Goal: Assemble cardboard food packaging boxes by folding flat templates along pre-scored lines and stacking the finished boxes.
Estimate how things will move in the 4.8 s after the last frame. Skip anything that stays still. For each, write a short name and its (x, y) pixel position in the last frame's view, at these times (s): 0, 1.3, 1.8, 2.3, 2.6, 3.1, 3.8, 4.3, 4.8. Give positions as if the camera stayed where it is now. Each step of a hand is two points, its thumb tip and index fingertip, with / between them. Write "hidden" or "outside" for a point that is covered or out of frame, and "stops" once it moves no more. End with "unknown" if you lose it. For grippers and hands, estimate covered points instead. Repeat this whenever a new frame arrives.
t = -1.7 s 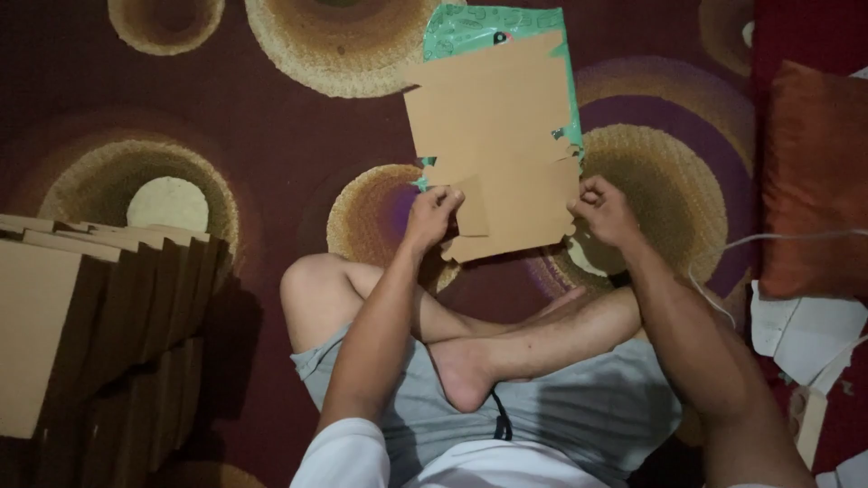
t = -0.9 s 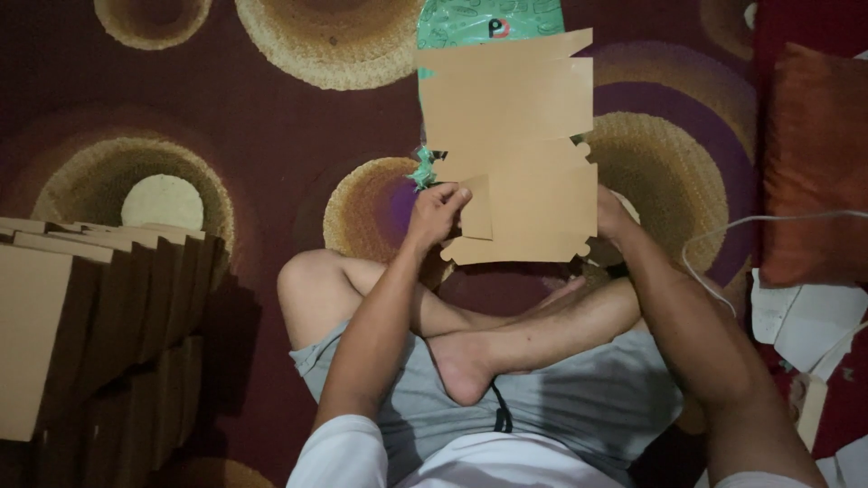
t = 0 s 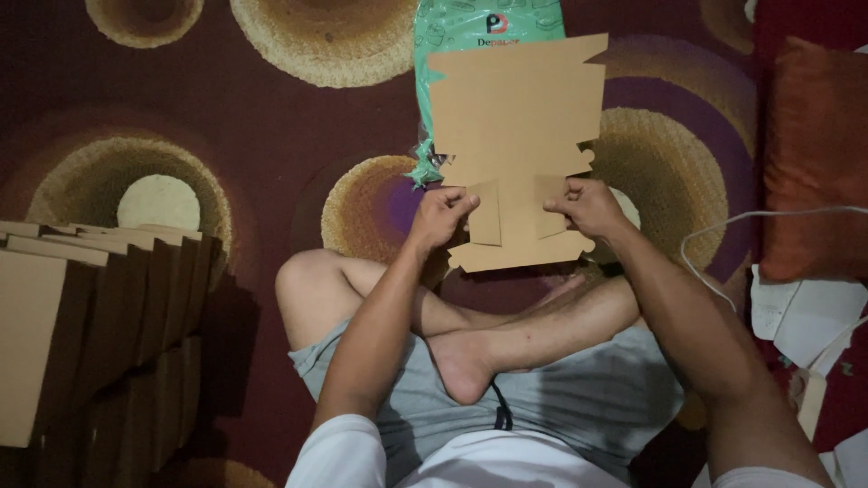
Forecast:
brown cardboard box template: (515, 153) (452, 123) (461, 127) (466, 140) (471, 129) (492, 109) (514, 118) (497, 127) (494, 121)
left hand: (474, 199)/(474, 206) (440, 172)/(444, 176) (446, 176)/(449, 178) (449, 177)/(451, 178) (452, 178)/(453, 181) (465, 190)/(455, 173) (463, 195)/(459, 177) (473, 209)/(458, 189) (472, 204)/(464, 198)
right hand: (542, 203)/(556, 206) (568, 197)/(567, 171) (561, 189)/(562, 164) (560, 192)/(559, 178) (557, 199)/(558, 180) (560, 195)/(559, 190) (559, 187)/(562, 187) stops

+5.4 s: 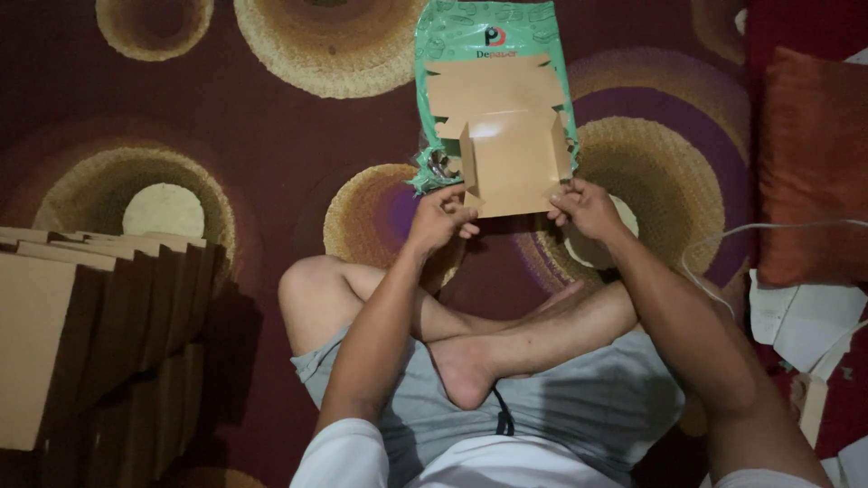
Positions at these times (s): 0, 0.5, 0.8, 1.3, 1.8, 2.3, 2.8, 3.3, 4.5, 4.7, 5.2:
brown cardboard box template: (503, 133) (511, 117) (526, 145) (543, 152) (531, 158) (510, 181) (501, 179) (496, 182) (509, 181) (509, 177) (509, 196)
left hand: (477, 212)/(466, 187) (476, 215)/(471, 205) (479, 229)/(479, 223) (490, 231)/(480, 186) (440, 180)/(466, 174) (447, 185)/(451, 201) (458, 186)/(453, 193) (454, 184)/(448, 194) (471, 194)/(466, 191) (466, 196)/(460, 198) (424, 170)/(440, 167)
right hand: (552, 196)/(557, 195) (550, 195)/(547, 180) (623, 154)/(587, 158) (585, 182)/(586, 163) (572, 185)/(574, 170) (552, 203)/(552, 184) (546, 206)/(544, 186) (549, 195)/(566, 178) (550, 194)/(559, 184) (558, 190)/(584, 173) (556, 194)/(574, 149)

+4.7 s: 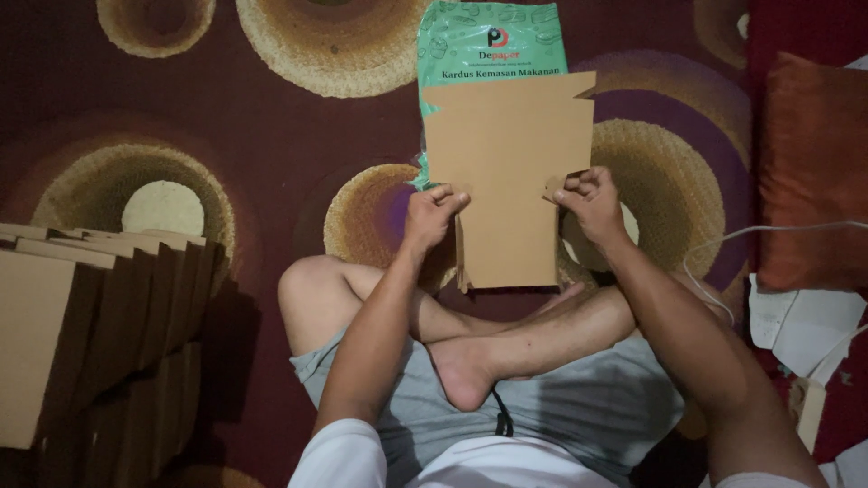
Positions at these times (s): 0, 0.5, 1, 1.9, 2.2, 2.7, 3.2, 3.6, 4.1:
brown cardboard box template: (509, 179) (509, 198) (507, 199) (487, 205) (489, 209) (485, 201) (487, 190) (497, 201) (494, 217)
left hand: (466, 198)/(460, 200) (424, 171)/(440, 168) (415, 167)/(441, 162) (409, 171)/(426, 193) (414, 168)/(424, 199) (413, 172)/(423, 200) (422, 164)/(427, 195) (429, 171)/(433, 201) (423, 186)/(432, 212)
right hand: (558, 192)/(584, 176) (555, 196)/(574, 151) (556, 200)/(569, 154) (579, 187)/(556, 175) (553, 182)/(539, 170) (534, 160)/(532, 148) (540, 127)/(533, 163) (551, 138)/(549, 171) (557, 158)/(552, 178)

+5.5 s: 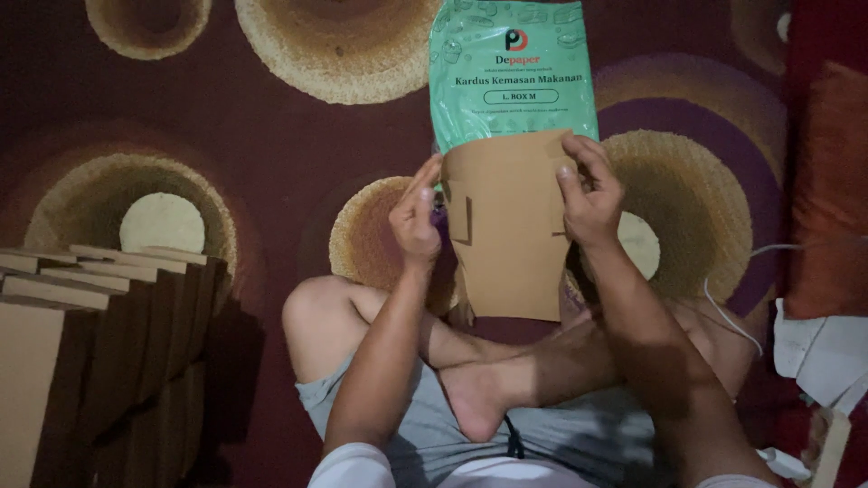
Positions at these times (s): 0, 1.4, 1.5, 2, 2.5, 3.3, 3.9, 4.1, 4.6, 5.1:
brown cardboard box template: (510, 224) (510, 245) (506, 254) (534, 271) (555, 302) (527, 231) (565, 206) (590, 148) (517, 78) (515, 89)
left hand: (429, 184)/(437, 164) (455, 230)/(436, 186) (465, 248)/(430, 190) (443, 253)/(448, 251) (484, 312)/(502, 283) (547, 315)/(526, 274) (504, 275)/(492, 247) (526, 232)/(539, 205) (493, 164)/(494, 164) (491, 165)/(482, 170)
right hand: (561, 166)/(568, 141) (550, 214)/(594, 163) (571, 202)/(596, 180) (634, 182)/(635, 194) (638, 199)/(627, 173) (505, 312)/(499, 259) (595, 247)/(570, 234) (643, 219)/(607, 202) (551, 165)/(550, 153) (547, 157)/(558, 160)

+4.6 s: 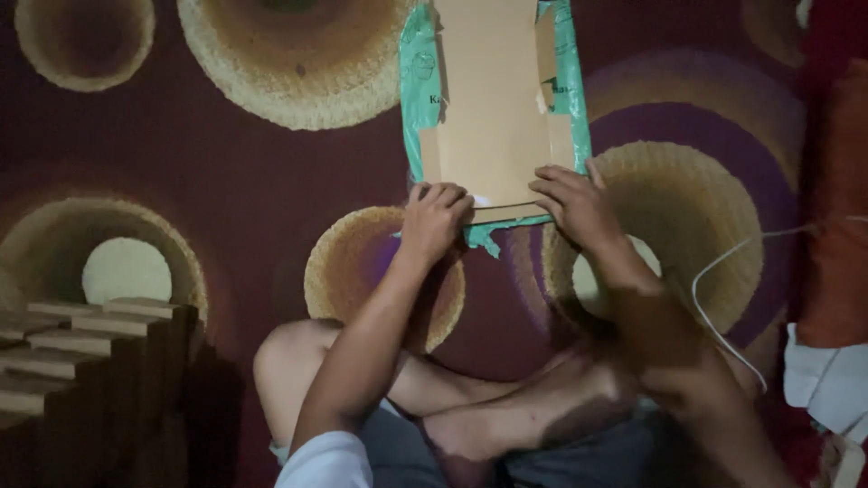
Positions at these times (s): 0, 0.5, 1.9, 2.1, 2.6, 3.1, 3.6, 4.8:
brown cardboard box template: (494, 108) (494, 116) (506, 122) (507, 127) (516, 192) (513, 189) (508, 200) (501, 164)
left hand: (470, 203)/(471, 202) (471, 200)/(462, 204) (449, 213)/(439, 179) (455, 221)/(462, 199) (485, 243)/(491, 225) (471, 226)/(464, 186) (433, 246)/(474, 213) (477, 204)/(469, 192)
right hand: (535, 198)/(534, 185) (531, 190)/(543, 191) (562, 185)/(603, 142) (570, 178)/(573, 157) (548, 197)/(542, 171) (566, 196)/(567, 165) (579, 250)/(555, 202) (508, 212)/(518, 199)

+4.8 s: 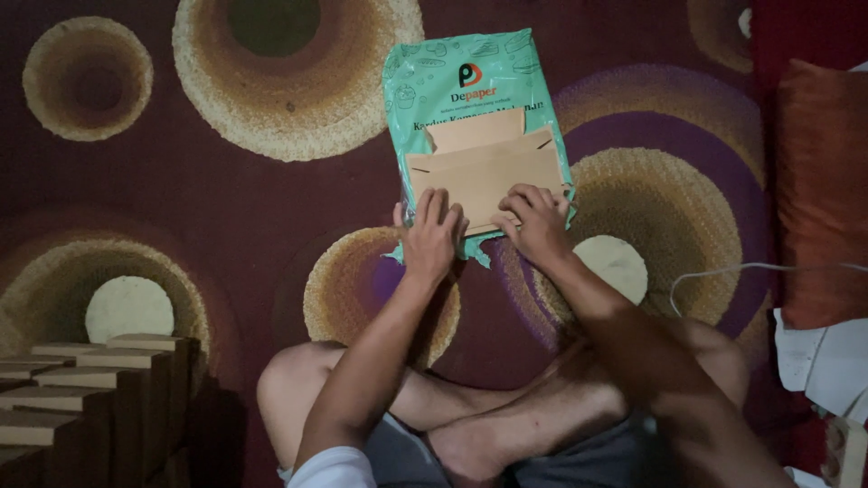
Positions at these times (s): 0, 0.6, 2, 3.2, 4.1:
brown cardboard box template: (483, 176) (484, 180) (501, 192) (484, 186) (476, 183)
left hand: (464, 216)/(455, 206) (447, 233)/(408, 192) (444, 246)/(434, 225) (437, 232)/(411, 223) (455, 231)/(412, 209)
right hand: (495, 221)/(503, 208) (549, 205)/(571, 182) (553, 217)/(556, 213) (535, 221)/(538, 210) (498, 229)/(551, 181)

